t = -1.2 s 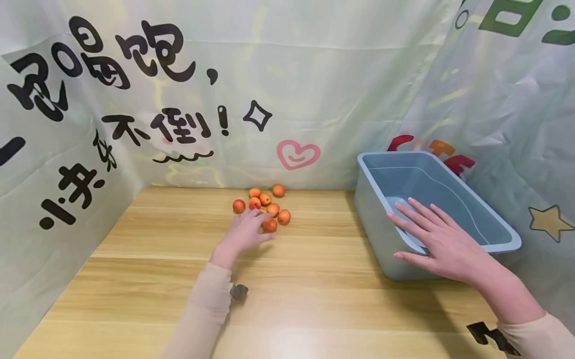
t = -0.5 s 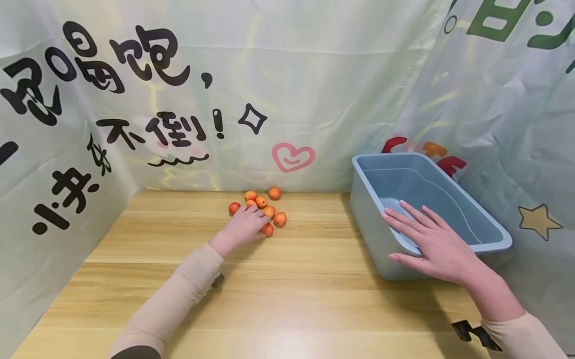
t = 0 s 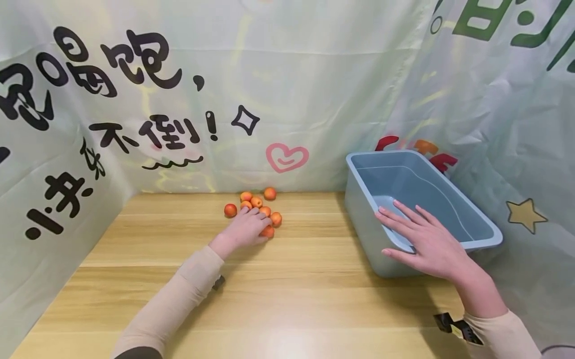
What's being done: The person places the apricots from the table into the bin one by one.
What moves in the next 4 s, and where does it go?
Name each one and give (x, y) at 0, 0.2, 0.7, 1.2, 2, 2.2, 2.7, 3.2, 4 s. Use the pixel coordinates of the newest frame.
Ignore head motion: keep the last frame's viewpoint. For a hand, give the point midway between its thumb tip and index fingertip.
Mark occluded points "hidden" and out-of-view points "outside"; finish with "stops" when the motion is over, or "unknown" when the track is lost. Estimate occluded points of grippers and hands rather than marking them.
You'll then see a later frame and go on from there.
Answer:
red-orange apricot: (267, 231) (271, 230) (288, 215) (314, 187) (377, 177) (381, 180) hidden hidden hidden
left hand: (273, 232) (277, 230) (293, 216) (323, 187) (384, 179) (388, 181) (386, 185) (376, 189) (333, 203)

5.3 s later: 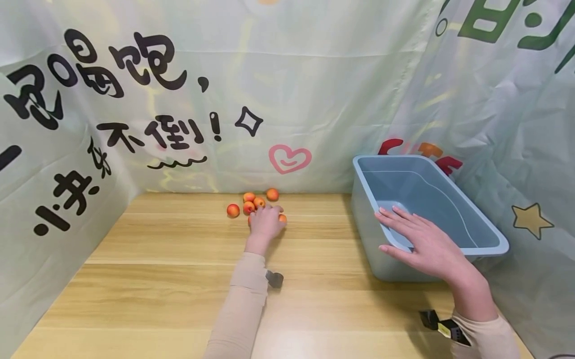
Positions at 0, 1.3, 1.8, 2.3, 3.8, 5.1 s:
orange apricot with red blush: (281, 219) (314, 218) (328, 211) (344, 199) (380, 184) (392, 200)
left hand: (288, 216) (321, 217) (337, 211) (352, 200) (388, 185) (364, 195)

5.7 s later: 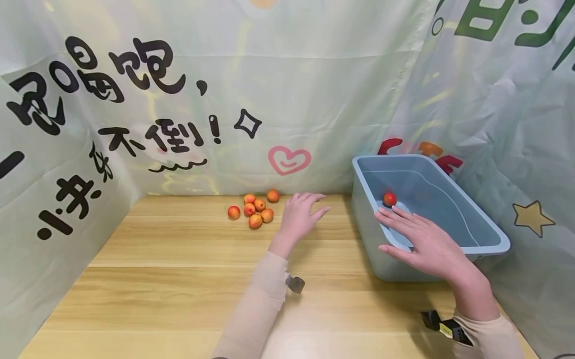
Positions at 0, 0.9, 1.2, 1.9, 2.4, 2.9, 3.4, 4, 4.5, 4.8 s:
orange apricot: (267, 215) (267, 215) (267, 215) (272, 215) (286, 214) (307, 213) (329, 213) (345, 205) (355, 191) (363, 185)
left hand: (332, 203) (288, 207) (279, 208) (278, 214) (293, 213) (314, 214) (336, 213) (352, 204) (363, 191) (370, 185)

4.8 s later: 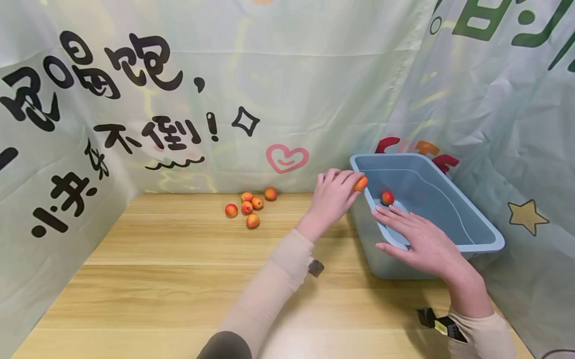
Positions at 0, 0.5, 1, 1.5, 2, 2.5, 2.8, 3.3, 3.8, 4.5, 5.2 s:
orange apricot: (360, 183) (375, 179) (375, 189) (374, 200) hidden hidden hidden hidden hidden hidden hidden
yellow-orange apricot: (252, 220) (252, 220) (252, 220) (252, 220) (252, 220) (252, 220) (252, 220) hidden hidden (253, 221) (264, 218)
left hand: (368, 184) (384, 180) (383, 183) (370, 188) (351, 198) (329, 199) (313, 198) (281, 201) (265, 209) (260, 218) (271, 215)

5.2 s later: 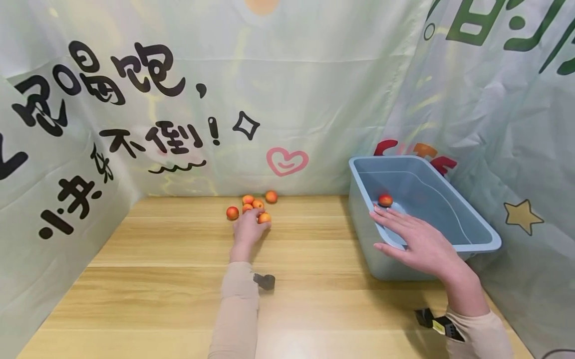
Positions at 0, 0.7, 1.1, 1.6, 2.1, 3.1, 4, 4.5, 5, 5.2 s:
yellow-orange apricot: (264, 219) (293, 217) (309, 217) (324, 209) (331, 197) (365, 182) (377, 199) (383, 208) stops
left hand: (272, 216) (301, 216) (318, 215) (333, 209) (341, 196) (375, 184) (383, 186) (374, 190) (354, 196) (342, 198)

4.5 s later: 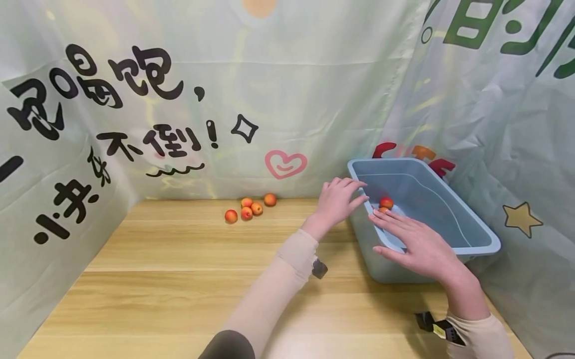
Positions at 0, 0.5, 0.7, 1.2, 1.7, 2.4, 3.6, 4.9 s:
reddish apricot: (231, 216) (231, 216) (231, 216) (231, 216) (231, 216) (231, 216) (231, 218) (263, 208)
left hand: (373, 192) (353, 198) (341, 201) (309, 204) (282, 207) (248, 209) (236, 216) (271, 208)

